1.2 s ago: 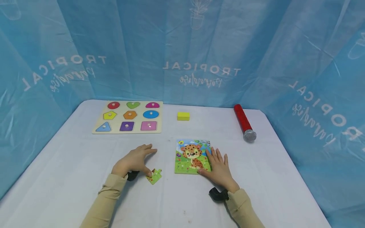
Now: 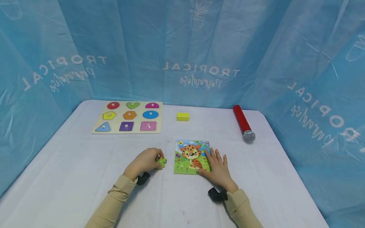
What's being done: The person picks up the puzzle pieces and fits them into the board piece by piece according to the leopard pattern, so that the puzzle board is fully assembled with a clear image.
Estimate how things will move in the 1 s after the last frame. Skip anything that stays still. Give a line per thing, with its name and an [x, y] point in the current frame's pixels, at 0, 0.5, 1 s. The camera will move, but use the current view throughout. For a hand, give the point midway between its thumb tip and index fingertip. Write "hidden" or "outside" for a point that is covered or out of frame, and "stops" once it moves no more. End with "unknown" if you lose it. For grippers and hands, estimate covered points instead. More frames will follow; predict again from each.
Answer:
small green jigsaw puzzle piece: [162, 163] [188, 166] [203, 165]
left hand: [159, 163] [181, 161] [196, 161]

